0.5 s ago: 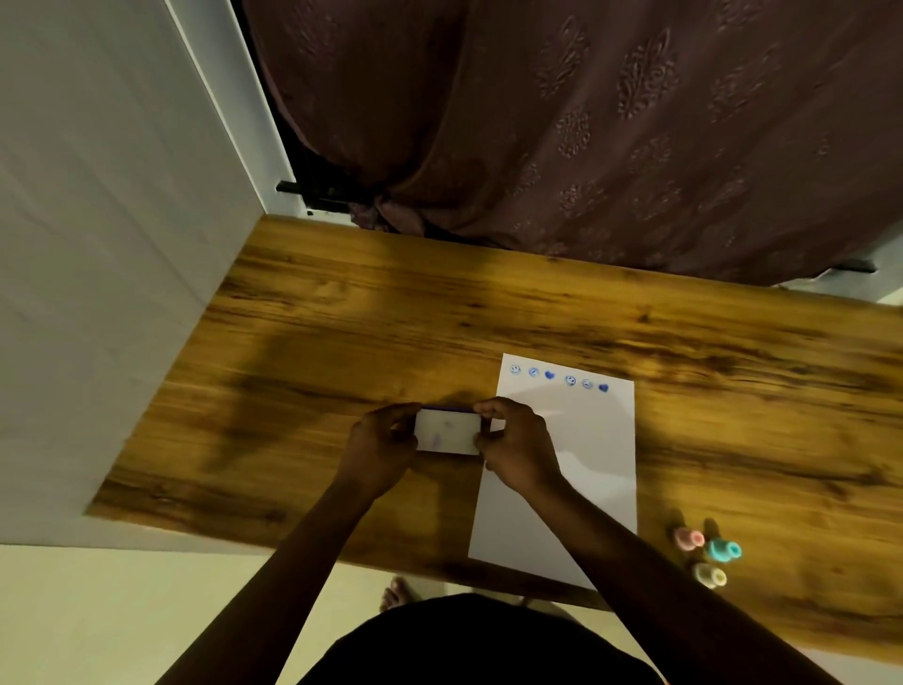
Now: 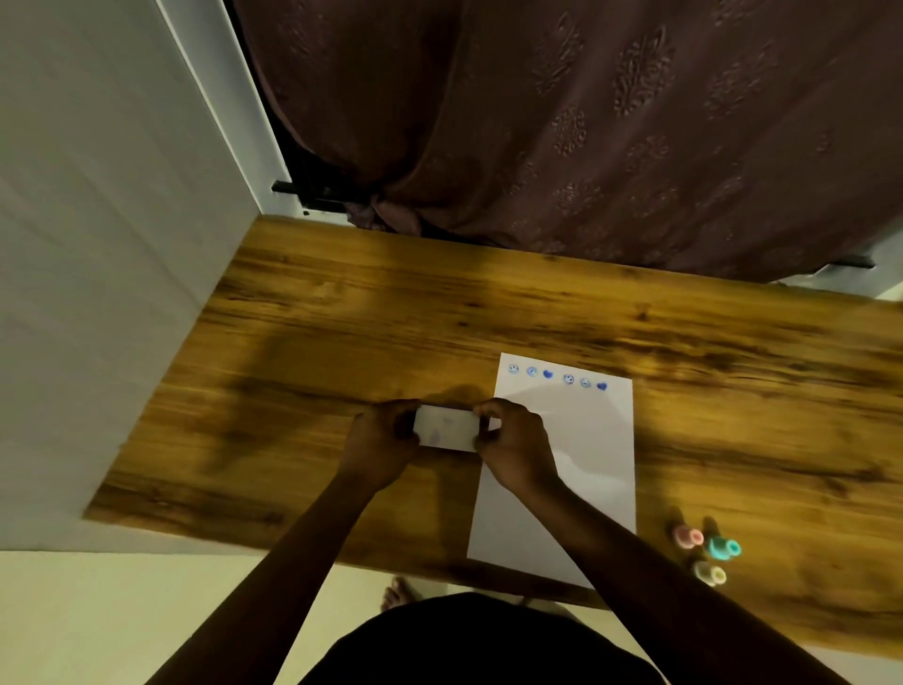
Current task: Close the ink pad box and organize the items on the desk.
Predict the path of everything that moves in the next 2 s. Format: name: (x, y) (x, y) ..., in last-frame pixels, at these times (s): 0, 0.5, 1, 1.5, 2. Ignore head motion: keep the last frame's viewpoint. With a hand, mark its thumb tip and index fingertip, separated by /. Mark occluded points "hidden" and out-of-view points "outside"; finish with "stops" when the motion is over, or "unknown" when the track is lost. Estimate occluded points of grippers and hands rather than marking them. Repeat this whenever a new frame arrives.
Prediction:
white-lidded ink pad box: (446, 428) (454, 420) (579, 407) (695, 459) (692, 469)
left hand: (411, 435)/(421, 403) (421, 432)/(431, 397) (536, 410)/(547, 369) (660, 462)/(665, 427) (657, 466)/(659, 443)
right hand: (472, 437)/(474, 410) (483, 429)/(486, 400) (616, 418)/(621, 389) (734, 479)/(735, 448) (734, 489)/(728, 460)

